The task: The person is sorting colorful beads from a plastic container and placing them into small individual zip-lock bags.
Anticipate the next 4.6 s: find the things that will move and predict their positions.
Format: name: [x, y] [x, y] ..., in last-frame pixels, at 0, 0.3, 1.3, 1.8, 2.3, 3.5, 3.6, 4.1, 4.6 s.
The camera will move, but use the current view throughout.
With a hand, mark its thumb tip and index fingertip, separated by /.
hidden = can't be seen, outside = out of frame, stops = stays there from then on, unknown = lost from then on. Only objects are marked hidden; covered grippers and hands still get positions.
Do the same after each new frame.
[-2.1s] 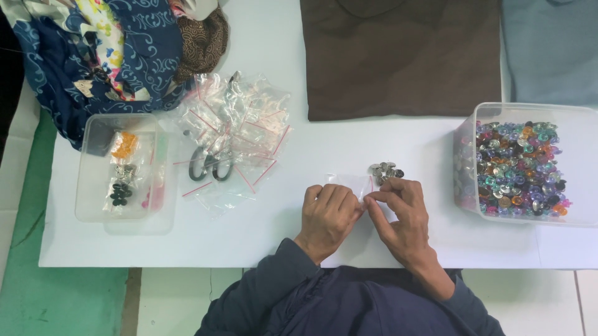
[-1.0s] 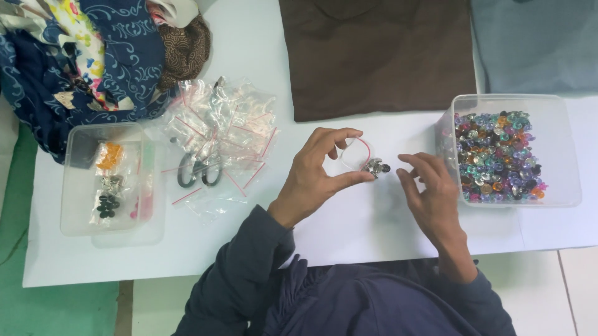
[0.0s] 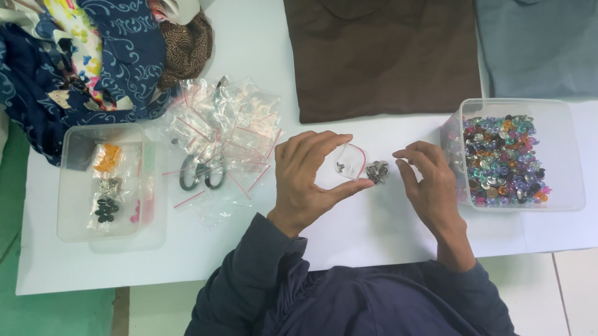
small clear zip-lock bag with red seal: [348, 162] [350, 176] [353, 181] [352, 174] [349, 178] [341, 173] stops
left hand: [372, 188]/[350, 137] [369, 196]/[356, 161] [372, 197]/[357, 169] [373, 194]/[355, 155] [369, 193]/[354, 165] [361, 184]/[344, 161] [362, 184]/[346, 160] [370, 186]/[354, 152] [364, 183]/[347, 155]
right hand: [402, 160]/[398, 154] [390, 169]/[386, 162] [396, 169]/[397, 166] [382, 161]/[388, 158] [375, 161]/[375, 161] [384, 173]/[381, 168] [384, 173]/[382, 167] [378, 157]/[378, 152] [374, 166]/[374, 158]

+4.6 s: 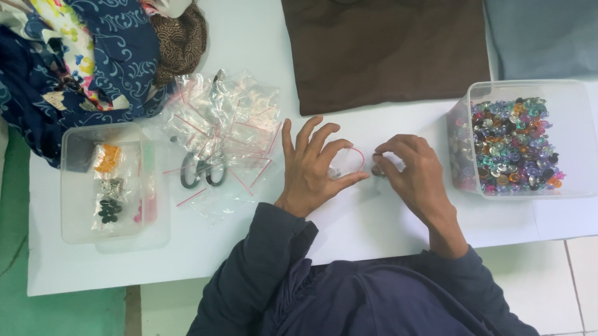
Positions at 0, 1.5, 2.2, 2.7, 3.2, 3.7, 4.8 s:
small clear zip-lock bag with red seal: [347, 163] [346, 164] [350, 162] [356, 168] [358, 163] [368, 157] [379, 161]
bunch of silver-gray beads: [377, 170] [344, 164] [351, 163] [346, 178] [348, 171] [364, 170] [367, 162]
left hand: [369, 176]/[350, 147] [369, 179]/[344, 147] [373, 175]/[350, 148] [379, 180]/[359, 155] [382, 193]/[362, 136] [353, 169]/[350, 161] [365, 167]/[361, 148]
right hand: [378, 158]/[378, 150] [383, 173]/[387, 169] [388, 169]/[390, 158] [390, 167]/[385, 158] [367, 170]/[365, 164] [376, 162]/[383, 124] [377, 161]/[378, 158]

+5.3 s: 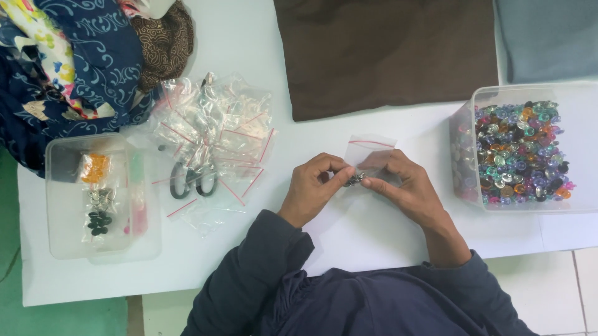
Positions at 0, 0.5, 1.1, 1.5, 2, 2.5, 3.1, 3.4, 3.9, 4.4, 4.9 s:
small clear zip-lock bag with red seal: [364, 161] [374, 174] [366, 172] [363, 166] [364, 177] [367, 168] [360, 171] [361, 170] [365, 164] [366, 170] [374, 176]
bunch of silver-gray beads: [354, 178] [360, 186] [361, 186] [362, 185] [362, 189] [364, 187] [361, 190] [365, 187] [363, 182] [369, 193] [372, 198]
left hand: [353, 171]/[350, 173] [362, 184]/[361, 176] [356, 180]/[355, 169] [352, 177]/[351, 153] [360, 178]/[357, 176] [362, 175]/[360, 177] [367, 185]/[362, 182] [364, 180]/[362, 180] [360, 172]/[360, 176] [370, 187]/[365, 191] [371, 191]/[366, 195]
right hand: [361, 180]/[361, 172] [366, 186]/[369, 184] [368, 176]/[370, 184] [370, 174]/[367, 179] [372, 177]/[367, 166] [374, 172]/[370, 160] [366, 178]/[363, 173] [371, 173]/[369, 173] [375, 171]/[375, 176] [372, 177]/[373, 177] [388, 165]/[384, 165]

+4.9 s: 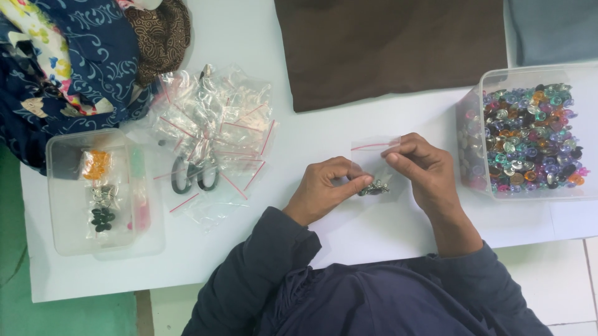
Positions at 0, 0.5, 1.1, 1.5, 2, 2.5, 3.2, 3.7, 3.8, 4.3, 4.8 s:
small clear zip-lock bag with red seal: [376, 166] [375, 163] [373, 165] [370, 167] [367, 153] [367, 157] [376, 162] [382, 162] [376, 163] [377, 165] [376, 168]
bunch of silver-gray beads: [374, 189] [371, 179] [362, 185] [355, 188] [364, 176] [363, 181] [374, 180] [377, 177] [372, 175] hidden hidden
left hand: [373, 181]/[367, 186] [358, 163]/[360, 164] [366, 173]/[362, 175] [362, 170]/[359, 171] [361, 169]/[358, 169] [367, 178]/[365, 159] [371, 181]/[369, 154] [375, 183]/[372, 161] [378, 184]/[374, 173] [377, 181]/[374, 173] [368, 176]/[369, 170]
right hand: [390, 155]/[386, 154] [377, 165]/[373, 165] [363, 183]/[363, 175] [356, 185]/[359, 179] [379, 170]/[380, 164] [369, 178]/[370, 168] [386, 165]/[388, 160] [382, 168]/[383, 165] [377, 171]/[378, 169] [379, 172]/[379, 167] [375, 176]/[377, 166]

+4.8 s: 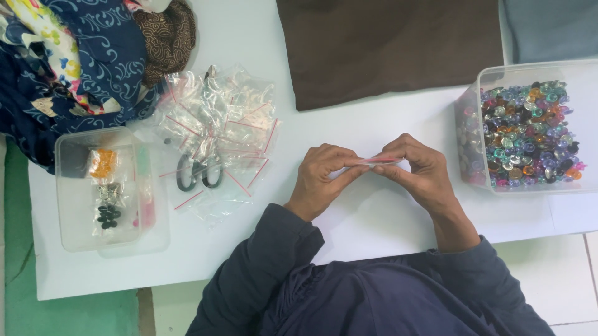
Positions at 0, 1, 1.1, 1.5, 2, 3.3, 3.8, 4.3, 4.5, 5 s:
small clear zip-lock bag with red seal: [373, 162] [370, 158] [370, 158] [370, 159] [370, 162] [374, 166] [365, 161] [362, 153] [365, 150] [368, 149]
bunch of silver-gray beads: hidden [362, 162] [363, 162] [364, 164] hidden hidden [354, 179] [357, 172] [364, 169] [372, 169]
left hand: [365, 169]/[366, 164] [353, 160]/[354, 155] [354, 161]/[354, 156] [354, 161]/[354, 158] [358, 164]/[356, 158] [364, 166]/[361, 159] [363, 162]/[359, 156] [360, 162]/[358, 156] [363, 166]/[362, 155] [364, 170]/[363, 150]
right hand: [373, 170]/[374, 160] [388, 153]/[388, 149] [388, 154]/[387, 150] [389, 155]/[387, 154] [383, 162]/[381, 160] [359, 176]/[359, 170] [356, 176]/[357, 171] [370, 166]/[366, 167] [376, 161]/[370, 160] [375, 157]/[370, 153]

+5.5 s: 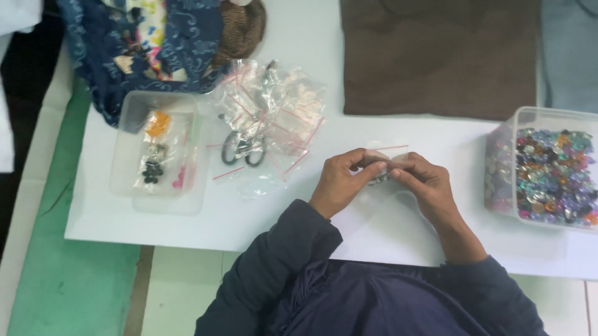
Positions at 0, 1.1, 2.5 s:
small clear zip-lock bag with red seal: [385, 161] [90, 189] hidden
bunch of silver-gray beads: [378, 178] [86, 201] hidden
left hand: [390, 165]/[387, 162] [96, 183]/[95, 185] [146, 163]/[144, 159]
right hand: [393, 171]/[386, 166] [157, 181]/[142, 154] [223, 158]/[215, 152]

